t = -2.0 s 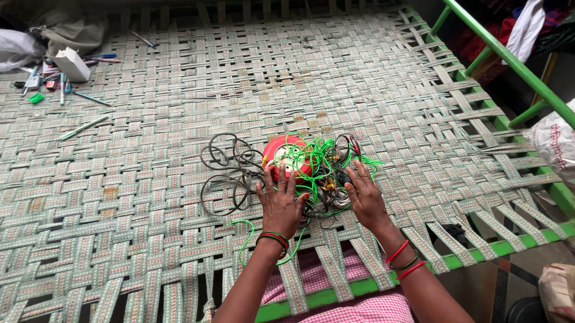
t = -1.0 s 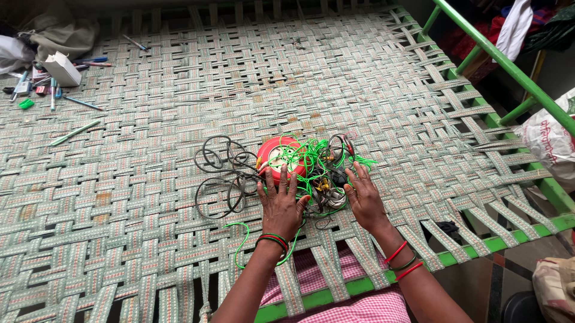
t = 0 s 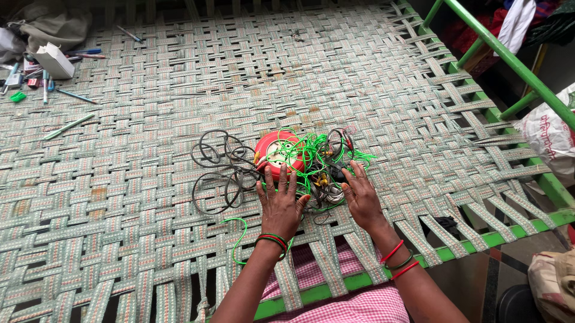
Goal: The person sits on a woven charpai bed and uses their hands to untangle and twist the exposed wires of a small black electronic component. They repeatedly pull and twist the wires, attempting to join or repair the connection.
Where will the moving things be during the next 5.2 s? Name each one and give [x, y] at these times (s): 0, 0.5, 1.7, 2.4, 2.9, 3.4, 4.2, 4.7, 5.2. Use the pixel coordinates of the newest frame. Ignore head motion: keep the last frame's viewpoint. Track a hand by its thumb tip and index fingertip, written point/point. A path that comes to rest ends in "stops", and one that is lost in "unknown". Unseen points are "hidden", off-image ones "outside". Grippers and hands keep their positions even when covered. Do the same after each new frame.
thin black wire with small black component: [322, 215] [322, 215] [327, 201] [325, 202] [328, 202] [326, 202] [322, 208] [331, 206] [330, 210]
left hand: [309, 196]/[293, 170] [309, 197]/[293, 172] [325, 208]/[326, 203] [318, 205]/[317, 196] [322, 216]/[330, 192] [322, 207]/[324, 199] [318, 207]/[321, 205] [329, 212]/[328, 209] [328, 215]/[327, 211]
right hand: [342, 186]/[343, 170] [339, 194]/[334, 186] [330, 202]/[328, 196] [331, 208]/[328, 204] [341, 198]/[337, 195] [334, 204]/[332, 200] [328, 211]/[324, 207] [337, 206]/[337, 201] [335, 214]/[333, 207]

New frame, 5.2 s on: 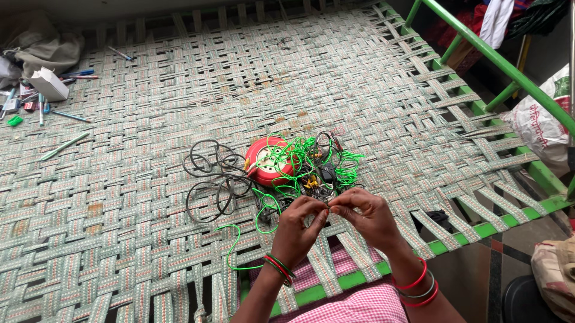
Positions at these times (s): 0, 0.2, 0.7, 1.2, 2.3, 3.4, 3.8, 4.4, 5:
right hand: [334, 211]/[331, 205] [332, 213]/[331, 205] [339, 206]/[337, 201] [336, 213]/[331, 204] [337, 210]/[335, 208] [340, 205]/[339, 204] [337, 208]/[335, 206] [337, 209]/[335, 203] [344, 203]/[343, 200]

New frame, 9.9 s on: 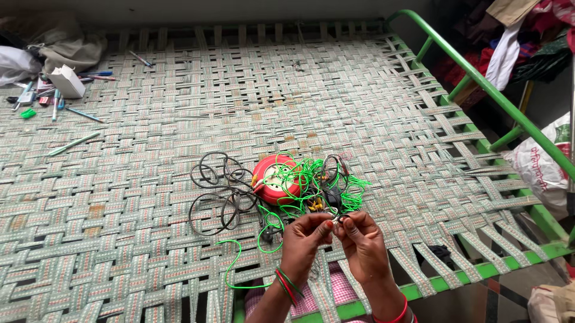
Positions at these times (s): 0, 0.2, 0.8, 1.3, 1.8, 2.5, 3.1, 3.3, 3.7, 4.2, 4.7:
left hand: [328, 224]/[330, 218] [332, 226]/[335, 218] [332, 222]/[334, 218] [335, 223]/[337, 218] [340, 230]/[337, 224] [331, 224]/[333, 216] [339, 223]/[343, 218] [341, 221]/[344, 220] [338, 221]/[337, 215] [342, 221]/[345, 217] [335, 225]/[339, 220]

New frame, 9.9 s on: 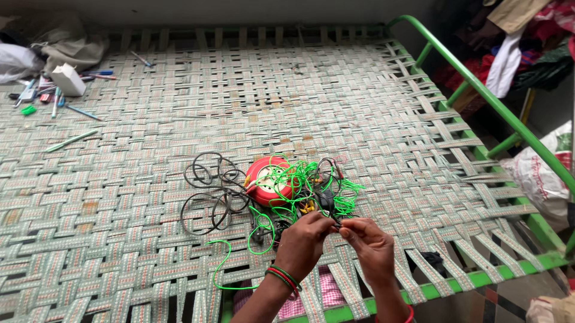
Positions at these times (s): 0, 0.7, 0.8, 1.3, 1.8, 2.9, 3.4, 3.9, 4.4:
thin black wire with small black component: [338, 226] [341, 223] [341, 224] [339, 223] [357, 219] [345, 217] stops
left hand: [330, 230]/[332, 224] [336, 221]/[337, 214] [334, 220]/[335, 215] [333, 225]/[333, 222] [322, 214]/[330, 212] [340, 218]/[342, 213] [332, 222]/[336, 214] stops
right hand: [345, 232]/[345, 223] [349, 225]/[347, 222] [349, 225]/[348, 222] [344, 232]/[343, 218] [369, 217]/[366, 212] [354, 218]/[353, 217] [343, 226]/[342, 219] [348, 222]/[346, 218] [352, 221]/[350, 214]

